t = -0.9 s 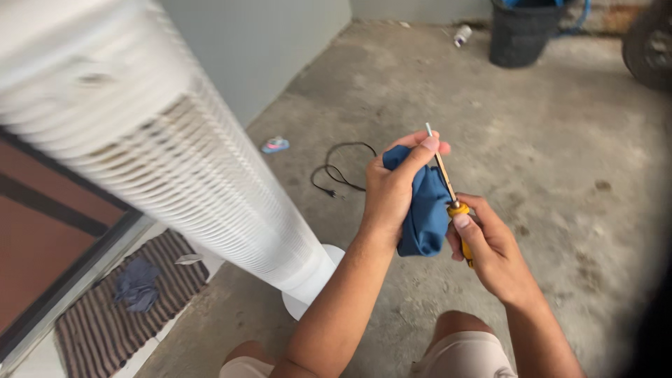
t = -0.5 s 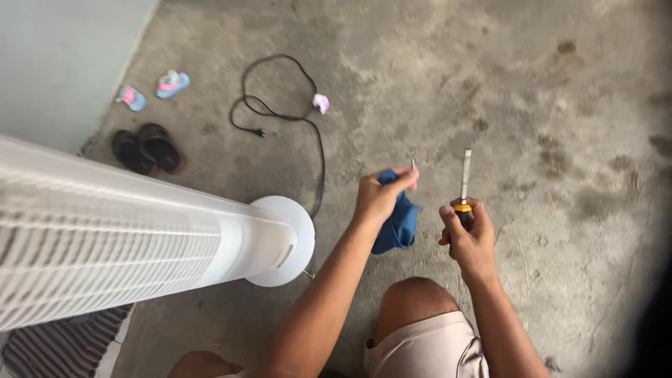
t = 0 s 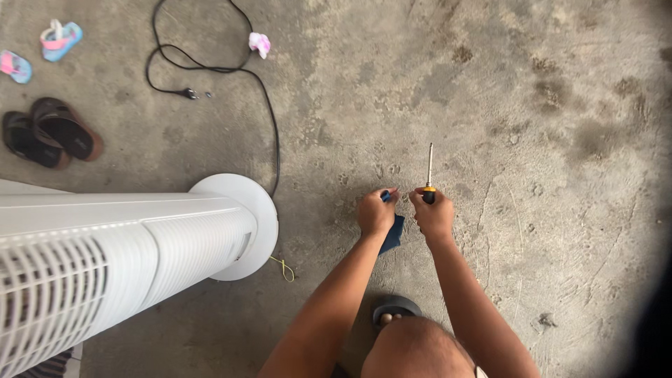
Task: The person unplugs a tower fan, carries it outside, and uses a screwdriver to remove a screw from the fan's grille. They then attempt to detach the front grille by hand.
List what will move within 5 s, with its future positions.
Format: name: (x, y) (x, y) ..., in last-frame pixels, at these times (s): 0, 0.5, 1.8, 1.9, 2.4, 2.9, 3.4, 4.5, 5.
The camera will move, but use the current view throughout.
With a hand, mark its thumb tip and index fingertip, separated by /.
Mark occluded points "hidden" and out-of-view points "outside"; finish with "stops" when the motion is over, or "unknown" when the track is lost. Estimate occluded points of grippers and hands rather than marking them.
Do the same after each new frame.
yellow and black screwdriver: (428, 189) (424, 202) (408, 196) (405, 184) (354, 291) hidden hidden hidden hidden
blue cloth: (393, 230) (396, 229) (395, 230) (387, 232) (264, 279) (210, 268) (202, 259) (193, 258) (189, 261)
small silver screw: (391, 167) (399, 190) (395, 191) (395, 191) (395, 191) hidden hidden hidden hidden
white tower fan grille: (68, 283) (68, 283) (68, 283) (68, 283) (68, 283) (68, 283) (68, 283) outside outside
left hand: (398, 193)/(393, 190) (401, 194)/(389, 188) (386, 193)/(383, 190) (373, 193)/(371, 189) (200, 240)/(207, 219) (143, 262)/(160, 253) (141, 261)/(154, 254) (135, 260)/(145, 256) (129, 265)/(144, 256)
right hand: (415, 194)/(416, 195) (414, 208)/(420, 208) (410, 203)/(413, 199) (400, 196)/(403, 193) (168, 142)/(171, 131) unknown

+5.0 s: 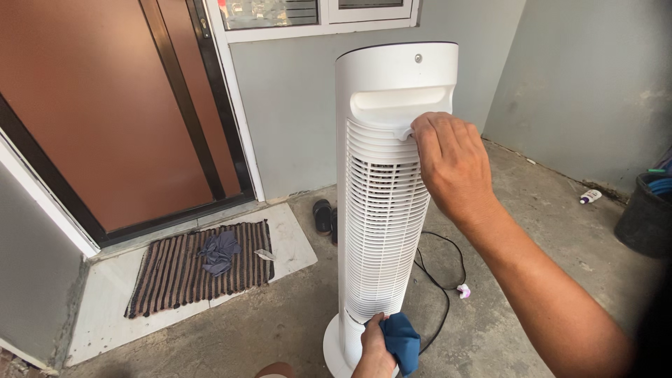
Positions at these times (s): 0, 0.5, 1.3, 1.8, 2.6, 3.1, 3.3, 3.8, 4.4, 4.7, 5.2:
blue cloth: (401, 341) (401, 343) (397, 347) (396, 351) (395, 358) (394, 364) (394, 365) (390, 365) (372, 358) (376, 335) (366, 322)
left hand: (380, 314)/(387, 318) (380, 314)/(387, 319) (379, 315)/(382, 318) (380, 322)/(381, 323) (380, 324)/(380, 321) (380, 325)/(376, 326) (381, 328)/(377, 327) (380, 325)/(377, 325) (379, 315)/(339, 301) (397, 299)/(339, 270) (391, 294)/(343, 272)
right hand: (418, 134)/(420, 122) (424, 137)/(422, 122) (429, 140)/(424, 124) (427, 132)/(425, 129) (421, 130)/(420, 126) (422, 131)/(421, 131) (426, 133)/(424, 132) (423, 128)/(421, 128) (432, 134)/(419, 132) (426, 134)/(415, 128) (420, 140)/(426, 125)

